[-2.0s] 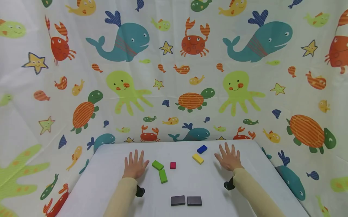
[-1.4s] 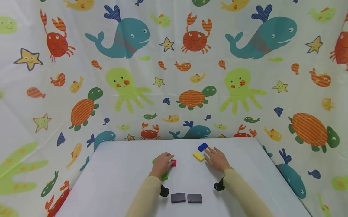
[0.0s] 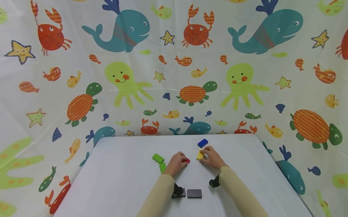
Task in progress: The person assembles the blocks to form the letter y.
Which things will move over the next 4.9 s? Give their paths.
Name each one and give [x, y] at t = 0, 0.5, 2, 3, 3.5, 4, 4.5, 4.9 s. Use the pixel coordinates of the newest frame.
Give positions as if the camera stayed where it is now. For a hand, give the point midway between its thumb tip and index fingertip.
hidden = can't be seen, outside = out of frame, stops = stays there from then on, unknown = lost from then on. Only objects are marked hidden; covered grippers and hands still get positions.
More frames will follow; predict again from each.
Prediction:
small red block: [188, 161] [189, 162] [196, 163] stops
left hand: [185, 163] [186, 164] [194, 166] stops

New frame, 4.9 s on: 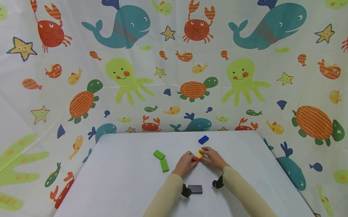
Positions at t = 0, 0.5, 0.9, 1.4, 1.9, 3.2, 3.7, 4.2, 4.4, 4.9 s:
right hand: [197, 156] [197, 155] [196, 155] [201, 143] [202, 139] [202, 142] stops

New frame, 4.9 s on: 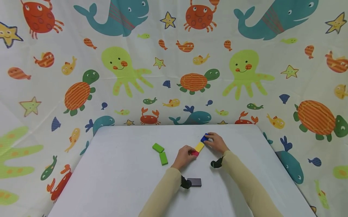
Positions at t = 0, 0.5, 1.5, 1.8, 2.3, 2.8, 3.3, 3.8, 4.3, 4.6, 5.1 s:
right hand: [202, 139] [202, 140] [201, 140] [202, 140] [202, 140] [201, 140] [201, 140] [201, 140] [203, 140] [199, 146] [195, 150]

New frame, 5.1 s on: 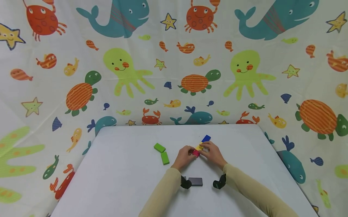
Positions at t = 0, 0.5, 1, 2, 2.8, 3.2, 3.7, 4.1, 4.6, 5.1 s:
green block: [160, 148] [160, 148] [160, 148] [160, 148] [162, 148] [167, 144] [182, 148] [187, 148] [188, 148] [189, 149]
left hand: [193, 154] [193, 154] [186, 149] [158, 141] [160, 149] [166, 143] [180, 149] [184, 150] [187, 149] [188, 150]

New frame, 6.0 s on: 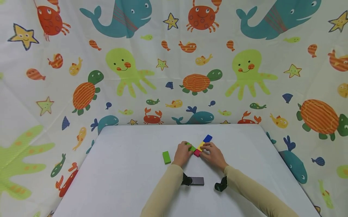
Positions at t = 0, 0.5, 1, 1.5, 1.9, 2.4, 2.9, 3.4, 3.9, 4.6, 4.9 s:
green block: [166, 157] [166, 157] [166, 157] [166, 157] [166, 157] [166, 157] [166, 155] [169, 147] [175, 144] [181, 141] [180, 141]
left hand: [190, 150] [190, 149] [189, 149] [177, 148] [168, 154] [166, 159] [166, 156] [168, 149] [171, 146] [178, 142] [177, 143]

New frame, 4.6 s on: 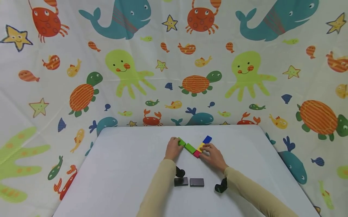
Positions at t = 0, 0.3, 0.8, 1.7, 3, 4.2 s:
left hand: [179, 144] [177, 145] [179, 146] [180, 146] [180, 144] [185, 153]

